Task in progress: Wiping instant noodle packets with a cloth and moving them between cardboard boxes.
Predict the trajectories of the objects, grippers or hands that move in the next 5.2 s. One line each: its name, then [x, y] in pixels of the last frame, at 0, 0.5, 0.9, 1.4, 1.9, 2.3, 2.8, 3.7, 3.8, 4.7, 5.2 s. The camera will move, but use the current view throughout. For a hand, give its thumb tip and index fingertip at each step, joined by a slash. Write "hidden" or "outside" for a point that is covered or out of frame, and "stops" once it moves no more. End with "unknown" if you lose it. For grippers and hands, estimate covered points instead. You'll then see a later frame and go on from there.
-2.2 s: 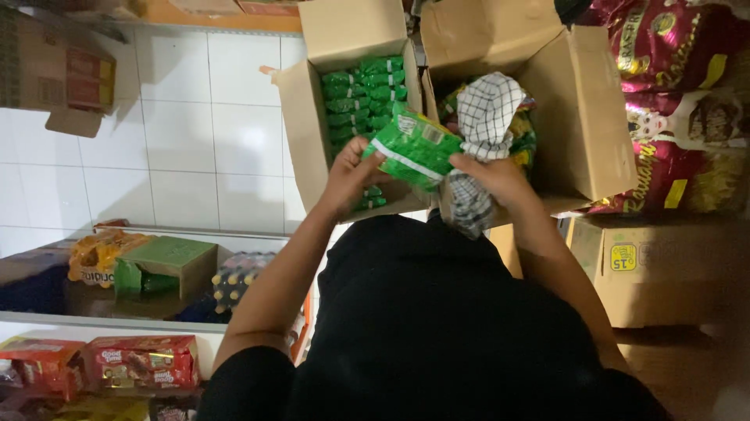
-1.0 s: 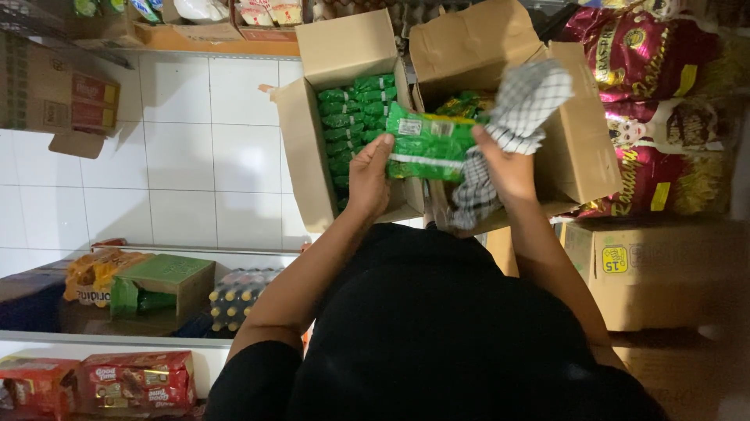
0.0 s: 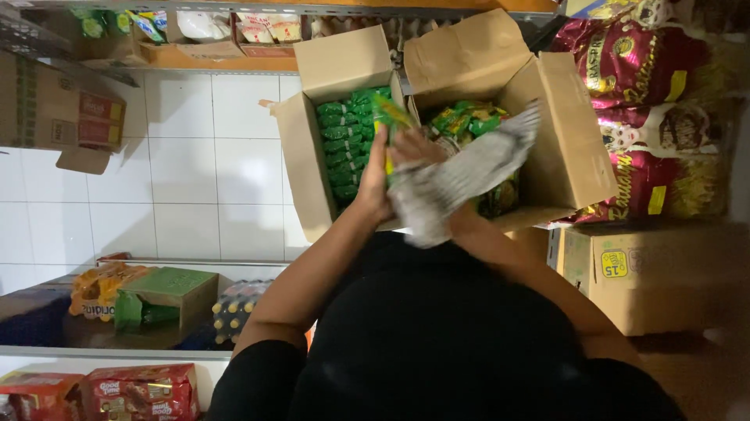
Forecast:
checkered cloth: [457, 178] [468, 134] [517, 157] [523, 150] [534, 158] [485, 128] [455, 100] [438, 120] [445, 125] [550, 124] [544, 110]
green noodle packet: [393, 129] [411, 177] [480, 131] [493, 108] [496, 98] stops
green noodle packet: hidden hidden [354, 203] [360, 206] [365, 208] [394, 155] [413, 162] [402, 167] [405, 173] [493, 137] [493, 137]
green noodle packet: hidden hidden [358, 213] [358, 213] [358, 213] [358, 213] hidden hidden hidden hidden [386, 179]
left hand: [378, 131]/[414, 135] [402, 151]/[430, 161] [365, 159]/[362, 154] [378, 211]/[367, 198] [369, 202]/[367, 203] [373, 158]/[384, 150] [372, 166]/[390, 161] [406, 181]/[404, 140] [403, 184]/[403, 144] [372, 199]/[370, 203] [378, 180]/[366, 185]
right hand: [408, 185]/[417, 145] [439, 161]/[433, 150] [506, 135]/[509, 128] [528, 129]/[526, 118] [535, 138]/[531, 126] [457, 139]/[461, 123] [440, 109]/[429, 126] [416, 134]/[421, 107] [429, 135]/[422, 128] [529, 129]/[541, 113] [534, 111]/[518, 123]

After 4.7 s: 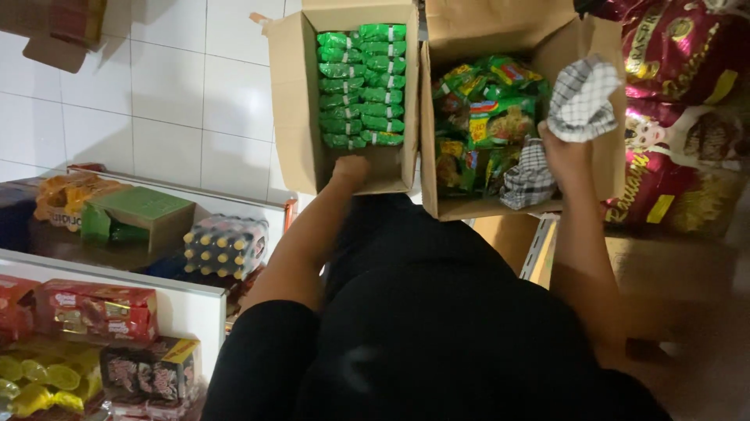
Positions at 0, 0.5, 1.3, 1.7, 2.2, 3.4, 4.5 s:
checkered cloth: [565, 123] [561, 108] [534, 95] [438, 153] [506, 131] [564, 138] [491, 183]
green noodle packet: hidden [375, 155] [437, 130] [399, 172] [448, 183] [488, 113] hidden
green noodle packet: [342, 141] [342, 141] [342, 141] [342, 141] [342, 141] [367, 154] [418, 127]
left hand: [363, 169]/[361, 174] [366, 155]/[353, 159] [387, 130]/[389, 115] [391, 130]/[432, 127] [444, 180]/[452, 138] [364, 154]/[354, 151] [404, 144]/[434, 144]
right hand: [541, 125]/[558, 108] [549, 108]/[529, 117] [474, 112]/[470, 111] [432, 138]/[434, 107] [474, 165]/[472, 157] [529, 154]/[549, 134] [451, 147]/[465, 115]

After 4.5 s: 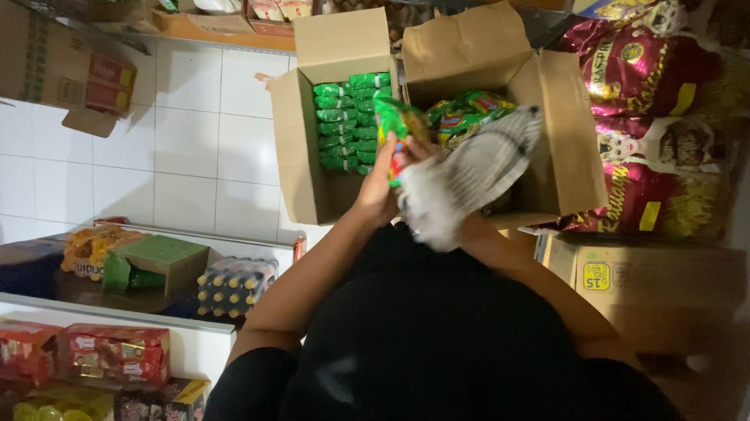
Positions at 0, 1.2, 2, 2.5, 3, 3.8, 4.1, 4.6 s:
checkered cloth: [465, 175] [466, 168] [557, 135] [426, 148] [519, 133] [510, 140] [548, 146] [511, 156]
green noodle packet: [398, 134] [461, 124] stops
green noodle packet: [373, 160] [373, 160] [375, 153] [392, 138] [436, 134] [442, 188] [493, 178] [493, 178]
left hand: [385, 149]/[412, 147] [352, 159]/[351, 148] [361, 172]/[360, 167] [397, 166]/[394, 172] [398, 155]/[396, 144] [439, 174]/[450, 163] [378, 143]/[382, 142] [369, 153]/[374, 143]
right hand: [424, 144]/[435, 116] [437, 166]/[439, 158] [520, 150]/[532, 132] [400, 153]/[415, 108] [467, 139]/[466, 142] [468, 171]/[457, 158] [519, 151]/[518, 143] [503, 167]/[502, 143]

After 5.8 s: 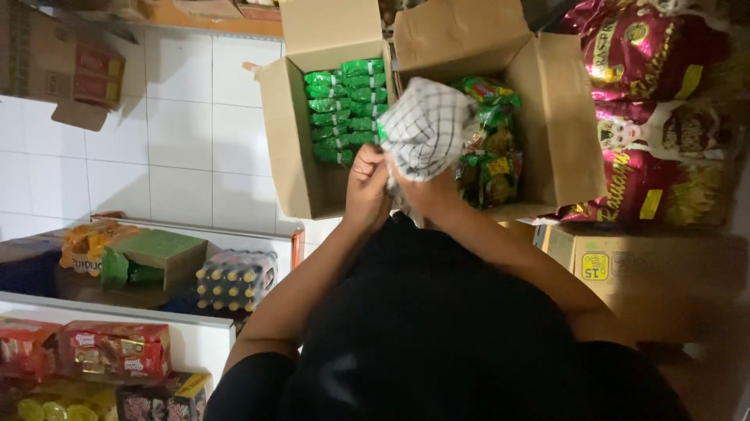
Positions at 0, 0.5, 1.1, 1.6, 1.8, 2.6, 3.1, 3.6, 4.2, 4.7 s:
checkered cloth: [425, 129] [528, 137] [478, 139] [504, 160] [570, 118] [568, 153] [471, 145] [454, 145] [424, 174] [471, 205]
green noodle packet: [386, 134] [435, 144] [422, 198] [433, 192] [519, 153] [519, 159] stops
green noodle packet: [333, 154] [333, 154] [333, 154] [333, 154] [333, 154] [345, 156] [374, 148] [426, 172] [398, 152] [421, 184]
left hand: [391, 162]/[382, 164] [388, 151]/[388, 142] [416, 170]/[443, 174] [402, 176]/[409, 159] [361, 154]/[364, 143] [346, 161]/[347, 154] [361, 147]/[352, 156] [405, 169]/[399, 176] [393, 153]/[421, 159] [417, 183]/[424, 157]
right hand: [391, 163]/[394, 149] [480, 138]/[478, 136] [446, 147]/[439, 117] [465, 187]/[472, 155] [528, 144]/[542, 112] [536, 163]/[568, 168] [468, 160]/[490, 167] [444, 143]/[457, 119] [417, 213]/[416, 180] [459, 177]/[461, 146]

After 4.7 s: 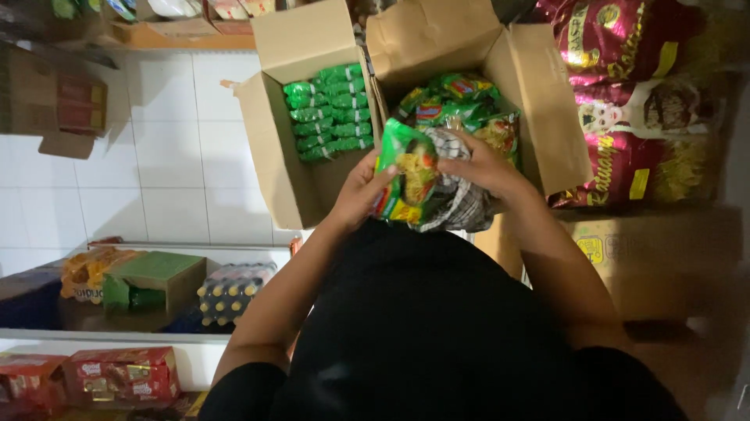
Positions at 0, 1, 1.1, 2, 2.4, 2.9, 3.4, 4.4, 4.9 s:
checkered cloth: [455, 187] [494, 152] [501, 159] [354, 113] [435, 149] [387, 200] [420, 166] [511, 119] [476, 131]
green noodle packet: [405, 172] [498, 127] [499, 137] stops
green noodle packet: [318, 153] [318, 153] [319, 141] [343, 119] [399, 143] [381, 143] [389, 187] [462, 73] [462, 73]
left hand: [397, 170]/[402, 143] [329, 145]/[327, 142] [328, 150]/[326, 139] [358, 137]/[354, 139] [370, 148]/[364, 156] [363, 136]/[404, 149] [383, 164]/[401, 173] [368, 172]/[358, 168] [348, 158]/[344, 163]
right hand: [439, 160]/[439, 129] [481, 145]/[494, 115] [487, 149]/[501, 123] [353, 149]/[357, 108] [433, 103]/[429, 93] [405, 207]/[401, 173] [401, 129]/[397, 120] [525, 111]/[552, 95] [471, 134]/[480, 119]

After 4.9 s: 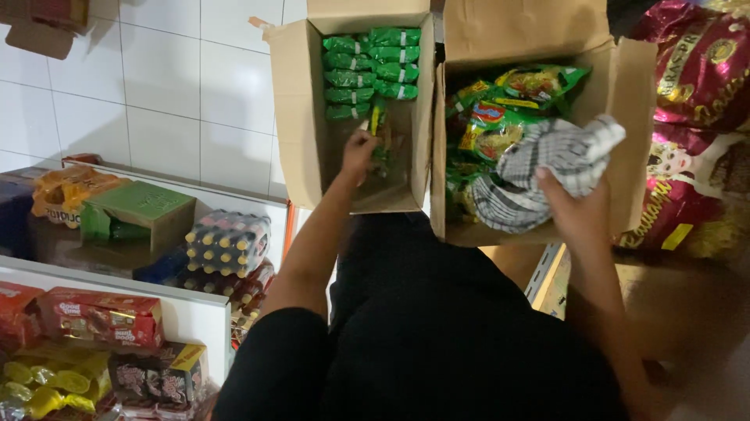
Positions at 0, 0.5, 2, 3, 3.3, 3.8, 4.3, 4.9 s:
checkered cloth: [548, 170] [430, 159] [554, 217] [652, 185] [564, 146] [548, 176] [446, 131] [493, 169]
green noodle packet: [377, 126] [400, 162] [502, 225] [475, 135] [475, 135] [475, 135] hidden hidden
green noodle packet: [387, 158] [387, 158] [387, 158] [387, 158] [391, 143] [379, 133] [440, 199] [460, 184]
left hand: [377, 139]/[371, 143] [410, 186]/[405, 176] [503, 274]/[501, 186] [382, 149]/[373, 146] [395, 148]/[387, 148] [364, 149]/[357, 128] [441, 207]/[446, 158] [434, 148]/[433, 126]
right hand: [543, 173]/[556, 156] [397, 218]/[413, 160] [495, 232]/[506, 197] [631, 182]/[668, 180] [548, 171]/[567, 132] [528, 190]/[547, 168] [426, 185]/[458, 130] [474, 206]/[497, 171]

